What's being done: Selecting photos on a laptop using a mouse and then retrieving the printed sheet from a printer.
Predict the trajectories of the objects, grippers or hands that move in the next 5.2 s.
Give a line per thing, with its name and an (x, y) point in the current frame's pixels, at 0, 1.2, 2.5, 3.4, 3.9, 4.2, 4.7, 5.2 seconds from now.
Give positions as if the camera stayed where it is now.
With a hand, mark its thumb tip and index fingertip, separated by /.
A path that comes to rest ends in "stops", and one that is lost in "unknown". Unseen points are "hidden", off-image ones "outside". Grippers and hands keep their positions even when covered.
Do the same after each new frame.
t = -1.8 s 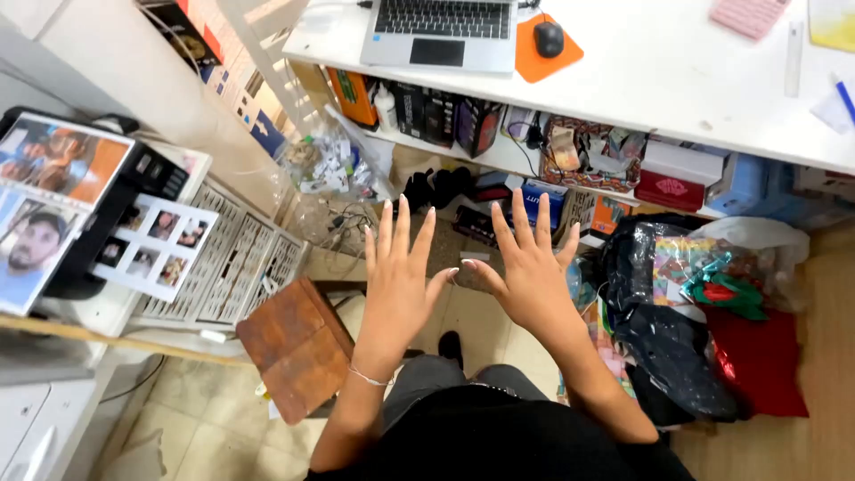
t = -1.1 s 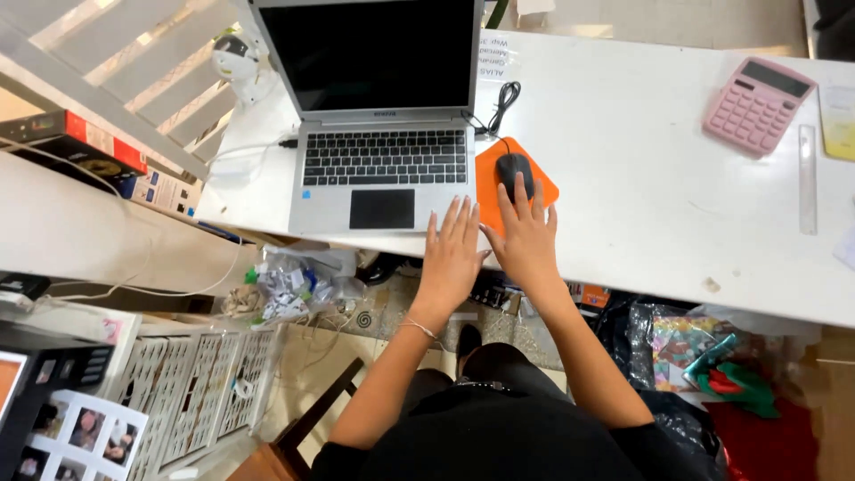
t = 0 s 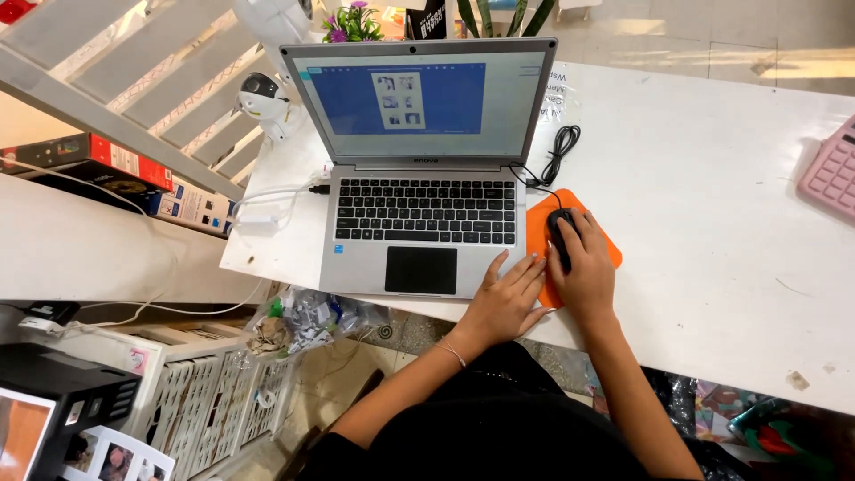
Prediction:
left hand: (554, 309)/(545, 274) (548, 308)/(549, 289) stops

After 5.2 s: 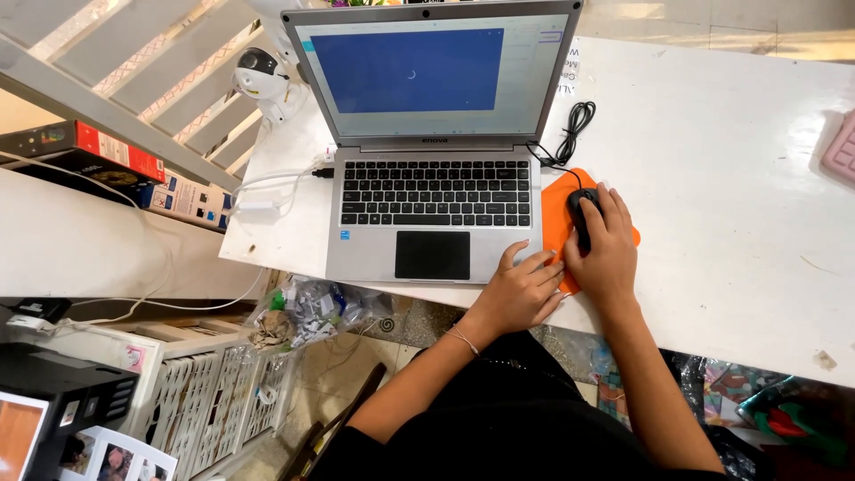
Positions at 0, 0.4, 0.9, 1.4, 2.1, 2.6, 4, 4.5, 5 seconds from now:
right hand: (577, 230)/(582, 201) (572, 229)/(579, 198) (571, 228)/(580, 194) (573, 226)/(583, 197) (566, 227)/(579, 193) (557, 230)/(578, 194) stops

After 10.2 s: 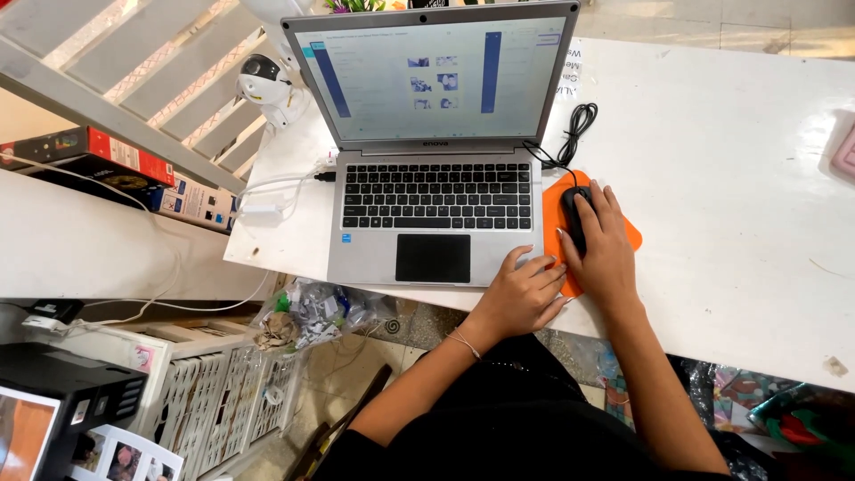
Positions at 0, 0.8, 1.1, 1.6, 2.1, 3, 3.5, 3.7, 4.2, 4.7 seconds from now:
left hand: (567, 297)/(567, 277) (567, 298)/(565, 280) (568, 297)/(564, 281) (568, 297)/(565, 281) (567, 296)/(565, 280) (567, 296)/(565, 279) (567, 296)/(565, 279) (568, 296)/(565, 280) (567, 296)/(566, 278) (484, 266)/(484, 239)
right hand: (561, 230)/(575, 197) (566, 233)/(575, 199) (564, 234)/(575, 199) (566, 233)/(574, 202) (568, 234)/(575, 202) (566, 233)/(574, 200) (571, 236)/(574, 204) (570, 236)/(574, 205) (570, 235)/(574, 204) (501, 267)/(496, 231)

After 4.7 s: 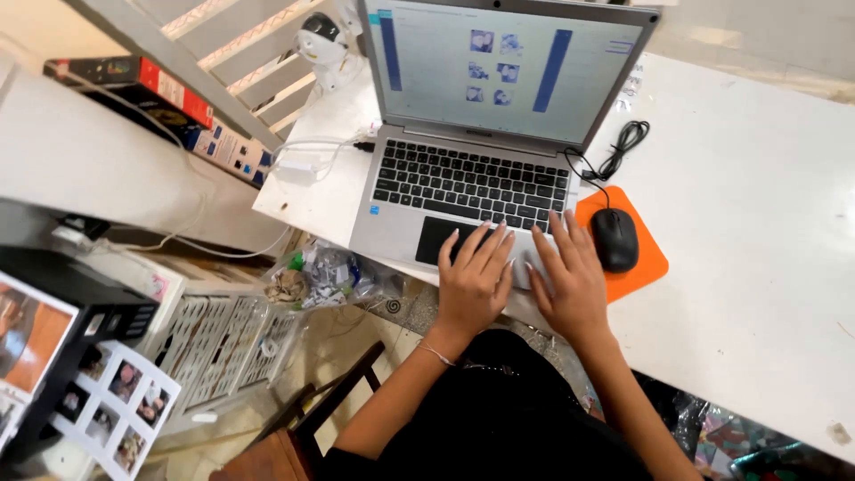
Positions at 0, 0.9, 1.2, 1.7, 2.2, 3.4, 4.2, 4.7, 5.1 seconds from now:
printed sheet of six photos: (111, 404) (111, 404) (111, 404) (111, 404) (120, 403) outside (313, 444) (293, 429) (271, 390)
left hand: (511, 261)/(516, 234) (193, 464)/(168, 454) outside/(105, 478) (135, 452)/(146, 445) (135, 447)/(142, 443) outside outside outside outside
right hand: (527, 265)/(530, 229) (217, 423)/(183, 404) (129, 435)/(105, 420) (144, 391)/(161, 384) (141, 393)/(152, 391) (143, 378)/(137, 420) (424, 405)/(391, 393) (426, 423)/(385, 401) (390, 440)/(347, 408)

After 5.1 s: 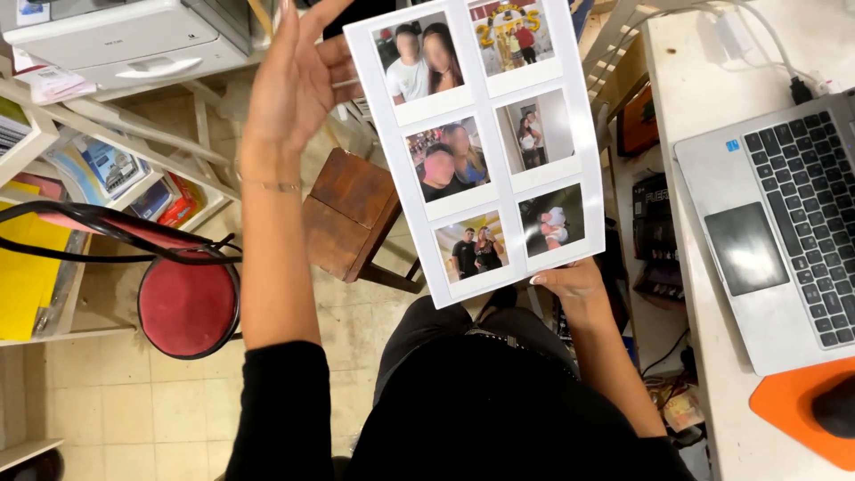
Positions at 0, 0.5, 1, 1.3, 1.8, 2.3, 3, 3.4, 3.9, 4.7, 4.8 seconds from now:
printed sheet of six photos: (490, 150) (480, 133) (444, 143) (425, 165) (415, 167) (415, 163) (436, 168) (425, 171) (515, 175) (628, 231) (644, 234)
left hand: (286, 5)/outside (357, 138)/(348, 93) (330, 159)/(316, 118) (310, 178)/(293, 130) (292, 198)/(264, 146) (299, 207)/(266, 154) (325, 193)/(309, 142) (309, 187)/(295, 136) (395, 177)/(395, 127) (513, 207)/(527, 149) (522, 207)/(539, 148)
right hand: (536, 278)/(546, 226) (516, 271)/(534, 201) (577, 273)/(549, 160) (561, 238)/(535, 146) (505, 264)/(535, 156) (499, 270)/(535, 161) (495, 271)/(544, 168) (493, 255)/(529, 157) (561, 294)/(637, 208) (674, 374)/(763, 292) (687, 382)/(783, 294)

